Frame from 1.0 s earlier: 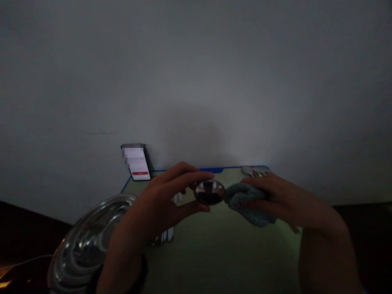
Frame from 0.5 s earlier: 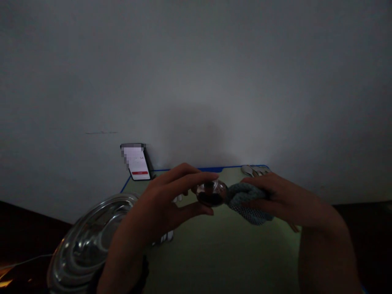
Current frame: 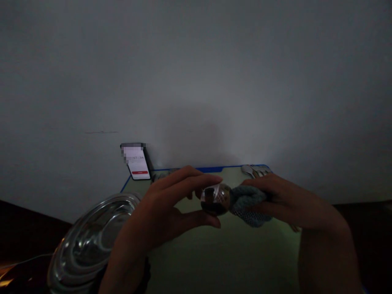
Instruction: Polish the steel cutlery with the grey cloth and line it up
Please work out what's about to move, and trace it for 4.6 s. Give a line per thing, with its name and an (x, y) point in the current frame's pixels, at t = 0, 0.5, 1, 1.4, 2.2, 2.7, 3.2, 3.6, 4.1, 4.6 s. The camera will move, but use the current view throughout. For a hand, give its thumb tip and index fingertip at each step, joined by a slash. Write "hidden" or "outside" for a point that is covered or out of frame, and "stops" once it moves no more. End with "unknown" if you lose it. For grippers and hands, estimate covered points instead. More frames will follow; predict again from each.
grey cloth: (248, 205) (247, 206) (247, 207) (244, 206) (250, 206) (247, 211) (257, 203) (255, 203) (232, 210) (252, 192)
oval steel spoon: (222, 199) (223, 199) (223, 201) (219, 198) (204, 195) (212, 198) (218, 193) (216, 191) (205, 201) (201, 184)
left hand: (219, 221)/(220, 180) (218, 218)/(221, 183) (219, 224)/(221, 184) (217, 217)/(218, 185) (184, 189)/(181, 206) (207, 186)/(196, 214) (204, 193)/(204, 201) (204, 201)/(206, 179) (206, 210)/(212, 195) (190, 193)/(192, 180)
right hand: (243, 207)/(236, 204) (243, 207)/(235, 205) (243, 209)/(235, 206) (237, 209)/(235, 207) (238, 203)/(237, 203) (235, 208)/(234, 208) (244, 196)/(242, 198) (243, 192)/(238, 194) (223, 203)/(225, 206) (241, 187)/(238, 188)

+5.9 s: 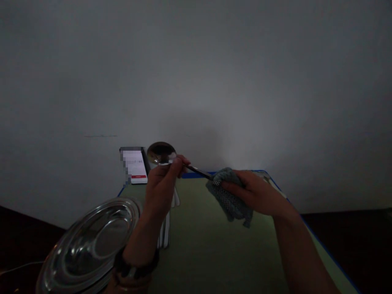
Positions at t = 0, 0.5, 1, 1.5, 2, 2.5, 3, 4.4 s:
grey cloth: (230, 194) (218, 172) (210, 179) (225, 172) (223, 171) (239, 163) (215, 173) (230, 169)
oval steel spoon: (191, 168) (188, 161) (197, 186) (208, 188) (212, 189) (221, 193) (221, 165) (209, 181)
left hand: (178, 160)/(186, 164) (184, 167)/(185, 182) (201, 191)/(194, 212) (204, 194)/(204, 206) (211, 196)/(207, 207) (211, 218)/(204, 237) (215, 198)/(209, 215) (202, 194)/(190, 215)
right hand: (221, 184)/(222, 191) (234, 154)/(216, 155) (211, 175)/(208, 168) (232, 157)/(224, 160) (233, 159)/(222, 157) (247, 151)/(239, 149) (224, 163)/(214, 170) (230, 158)/(225, 157)

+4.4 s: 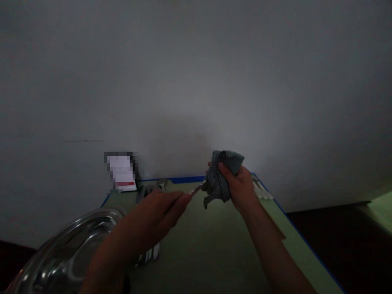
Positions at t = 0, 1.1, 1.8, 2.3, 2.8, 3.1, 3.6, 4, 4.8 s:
grey cloth: (220, 174) (218, 171) (222, 174) (205, 180) (224, 171) (215, 178) (212, 184) (209, 185) (234, 212)
oval steel spoon: (200, 186) (201, 194) (207, 193) (206, 190) (204, 188) (205, 191) (209, 183) (208, 157) (187, 194)
left hand: (193, 200)/(181, 222) (204, 203)/(198, 216) (202, 204)/(189, 226) (196, 194)/(193, 211) (201, 200)/(188, 219) (204, 196)/(196, 215) (197, 210)/(198, 224) (188, 189)/(184, 193) (180, 206)/(172, 170)
right hand: (220, 164)/(215, 162) (221, 161)/(218, 157) (230, 161)/(218, 164) (213, 167)/(202, 171) (228, 162)/(221, 161) (225, 164)/(211, 169) (221, 164)/(213, 169) (208, 169)/(204, 182) (218, 209)/(221, 217)

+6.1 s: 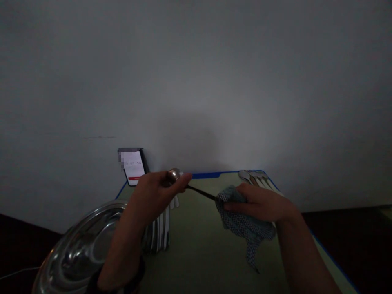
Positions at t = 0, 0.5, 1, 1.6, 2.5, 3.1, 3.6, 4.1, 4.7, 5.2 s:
grey cloth: (242, 217) (251, 213) (239, 214) (233, 207) (224, 218) stops
oval steel spoon: (194, 189) (207, 191) (213, 198) (201, 191) (194, 179) (235, 192) (255, 182) (254, 183) (252, 181) (251, 181)
left hand: (189, 180)/(182, 191) (193, 205)/(196, 170) (211, 218)/(218, 184) (193, 199)/(195, 176) (181, 164)/(178, 150) (232, 192)/(225, 174) (222, 220)/(221, 205) stops
right hand: (224, 209)/(232, 216) (235, 206)/(240, 214) (223, 205)/(230, 210) (215, 199)/(222, 206) (213, 205)/(215, 208) (244, 206)/(237, 200) (265, 188)/(263, 188) (259, 185)/(257, 183) stops

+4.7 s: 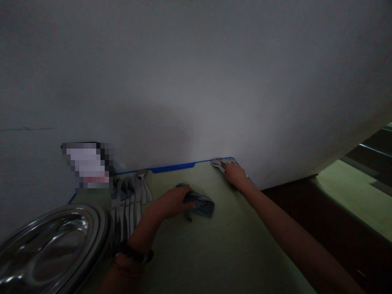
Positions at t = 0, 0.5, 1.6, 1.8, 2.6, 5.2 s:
grey cloth: (198, 203) (199, 204) (199, 203) (199, 203) (199, 204) (181, 208)
oval steel spoon: (222, 168) (221, 168) (220, 169) (222, 176) (221, 174) (223, 182)
right hand: (228, 169)/(226, 170) (227, 170)/(226, 170) (221, 174)/(223, 167) (222, 176)/(223, 165) (222, 177)/(224, 166) (183, 196)/(180, 193)

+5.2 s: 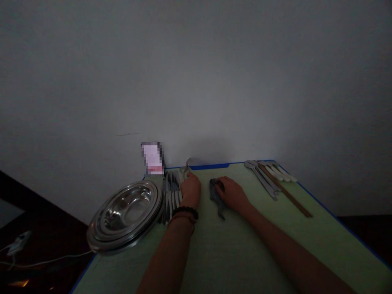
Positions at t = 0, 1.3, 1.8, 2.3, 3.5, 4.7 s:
grey cloth: (216, 194) (255, 191) (238, 196) (238, 195) hidden (237, 198)
square-tipped steel spoon: hidden (212, 182) (216, 183) (223, 187) (227, 191) (222, 200)
right hand: (218, 186)/(215, 184) (251, 178)/(243, 181) (251, 173)/(239, 182) (244, 183)/(240, 184) unknown

